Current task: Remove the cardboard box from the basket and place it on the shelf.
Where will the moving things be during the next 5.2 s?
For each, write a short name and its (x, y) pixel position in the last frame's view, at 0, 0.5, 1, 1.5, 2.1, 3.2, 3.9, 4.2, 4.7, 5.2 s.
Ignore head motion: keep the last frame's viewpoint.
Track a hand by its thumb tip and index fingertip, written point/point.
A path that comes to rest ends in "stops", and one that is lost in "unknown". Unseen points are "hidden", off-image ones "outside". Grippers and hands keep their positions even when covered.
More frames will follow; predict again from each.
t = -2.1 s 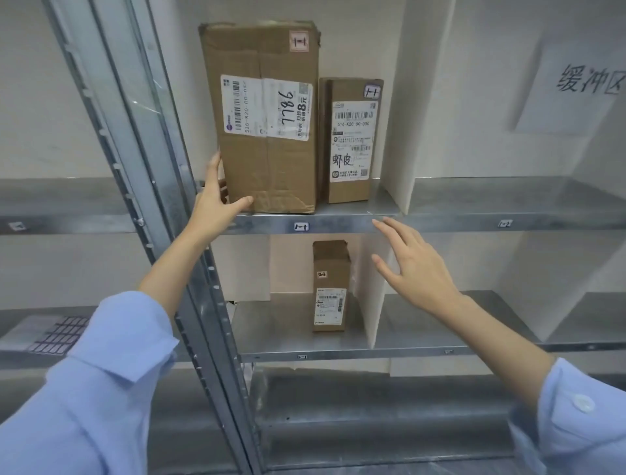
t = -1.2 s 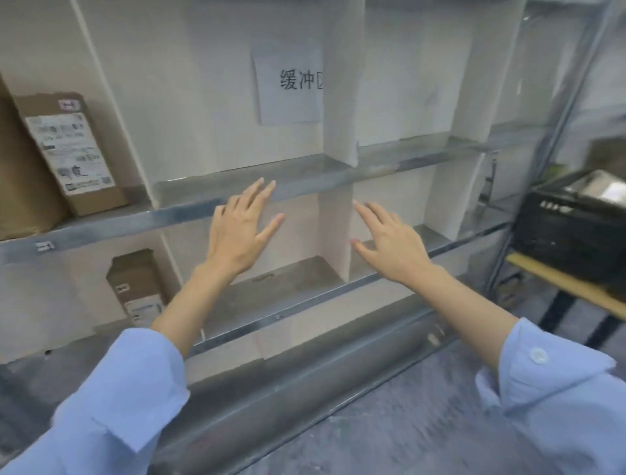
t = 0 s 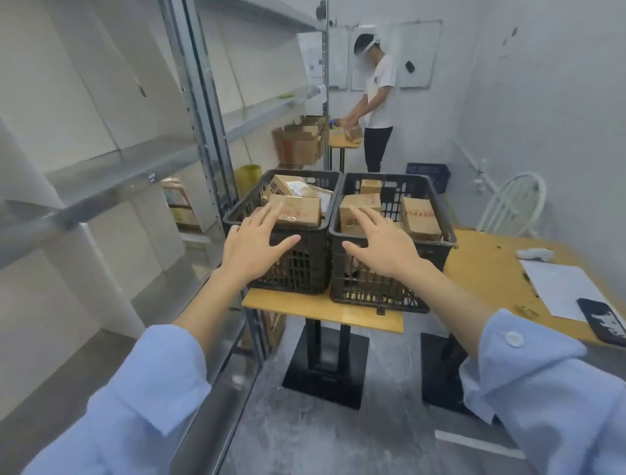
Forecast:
cardboard box with green-printed tape marked 3524: (295, 210) (295, 210) (292, 214) (294, 205) (291, 180) (245, 203) (192, 247) (165, 263) (79, 303) outside
left hand: (298, 234)/(280, 202) (288, 198)/(270, 182) (284, 200)/(273, 193) (285, 192)/(277, 191) (279, 177)/(263, 178) (269, 241)/(200, 220) (187, 300)/(154, 290) (181, 319)/(101, 320) (102, 392)/outside unknown
right hand: (344, 238)/(353, 203) (318, 202)/(325, 182) (303, 201)/(315, 197) (302, 190)/(311, 195) (306, 164)/(310, 167) (281, 238)/(271, 196) (250, 224)/(239, 224) (234, 228)/(221, 239) (183, 261)/(151, 247) (41, 443)/outside

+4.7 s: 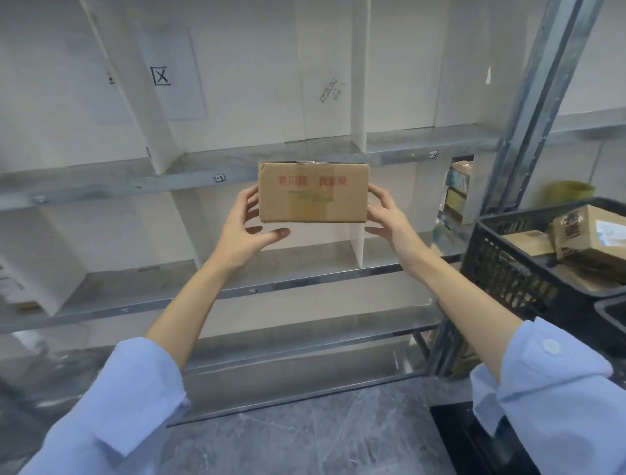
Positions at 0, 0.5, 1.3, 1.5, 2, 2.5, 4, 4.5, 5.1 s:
cardboard box with green-printed tape marked 3524: (313, 192) (237, 185) (72, 198) (43, 206) (29, 207) outside outside outside outside
left hand: (290, 230)/(266, 187) (219, 237)/(185, 180) (73, 281)/(14, 216) (45, 292)/outside (25, 296)/outside outside outside outside outside
right hand: (362, 200)/(358, 185) (268, 230)/(283, 172) (125, 248)/(140, 193) (95, 261)/(116, 199) (91, 262)/(102, 196) outside outside outside/(1, 298) outside

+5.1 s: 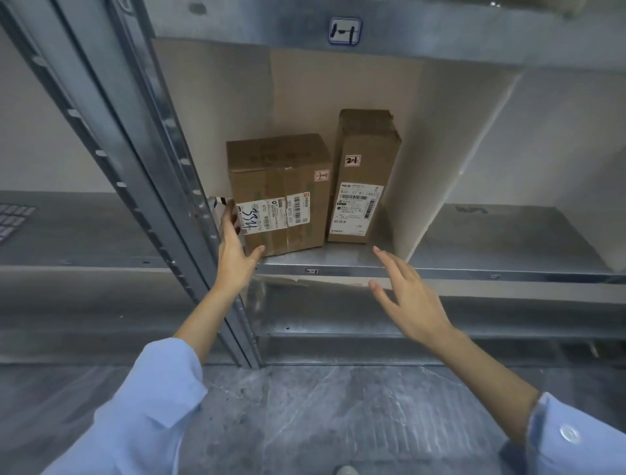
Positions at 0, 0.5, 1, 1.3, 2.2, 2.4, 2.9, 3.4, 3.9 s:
cardboard box with green-printed tape marked 3524: (280, 197) (279, 183) (280, 191) (277, 187) (307, 180) (307, 180) hidden hidden hidden
left hand: (263, 248)/(229, 204) (316, 233)/(304, 197) (283, 201)/(251, 156) (274, 195)/(248, 158) outside outside outside unknown
right hand: (371, 278)/(376, 244) (417, 262)/(430, 222) (452, 267)/(469, 220) (436, 269)/(448, 225) outside outside unknown

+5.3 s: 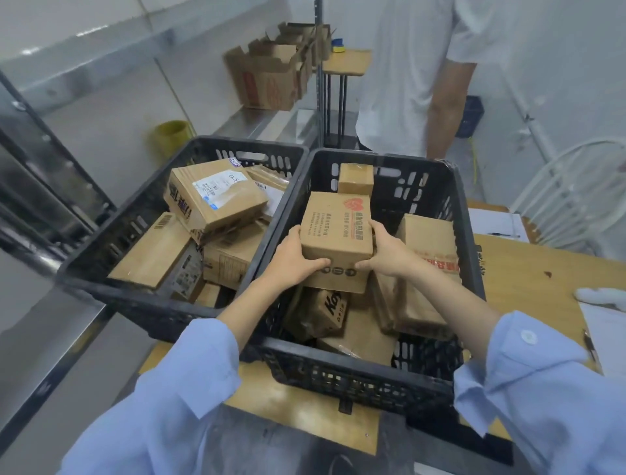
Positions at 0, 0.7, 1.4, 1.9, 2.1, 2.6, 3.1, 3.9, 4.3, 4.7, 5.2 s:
cardboard box with red heart logo: (336, 238) (343, 213) (195, 215) outside hidden hidden hidden hidden hidden hidden hidden
left hand: (328, 259)/(307, 226) (331, 225)/(299, 196) (200, 271)/(146, 222) outside unknown
right hand: (357, 265)/(367, 220) (352, 224)/(371, 190) (253, 261)/(270, 185) outside outside unknown

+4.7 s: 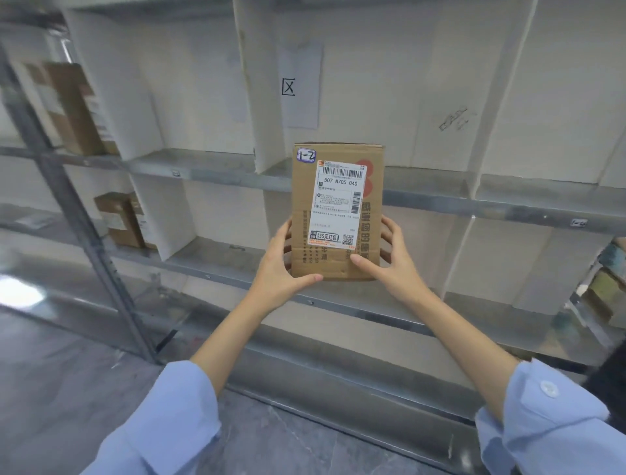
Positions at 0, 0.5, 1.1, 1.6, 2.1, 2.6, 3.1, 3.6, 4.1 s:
cardboard box with red heart logo: (337, 212) (164, 195) (91, 148) (133, 112) (142, 117) (116, 116) hidden hidden hidden
left hand: (323, 275)/(294, 217) (166, 255)/(134, 204) (91, 203)/(71, 168) (97, 175)/(94, 156) (102, 171)/(101, 152) (123, 190)/(130, 171) (233, 243)/(255, 217) outside unknown
right hand: (349, 257)/(376, 215) (180, 237)/(218, 195) (119, 188)/(147, 153) (154, 141)/(174, 114) (165, 147)/(184, 121) (165, 171)/(183, 151) (261, 258)/(300, 236) outside unknown

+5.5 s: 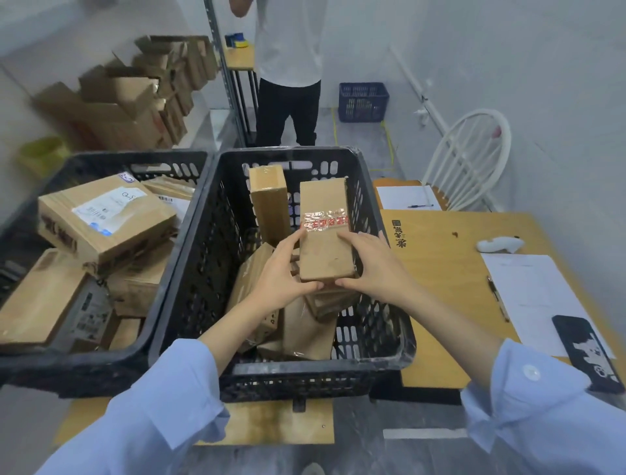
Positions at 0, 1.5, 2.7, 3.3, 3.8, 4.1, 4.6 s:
narrow cardboard box with red-printed tape: (325, 231) (58, 461) hidden hidden hidden hidden hidden
left hand: (322, 283)/(304, 228) outside unknown
right hand: (332, 279)/(339, 229) (139, 449)/(104, 346) unknown

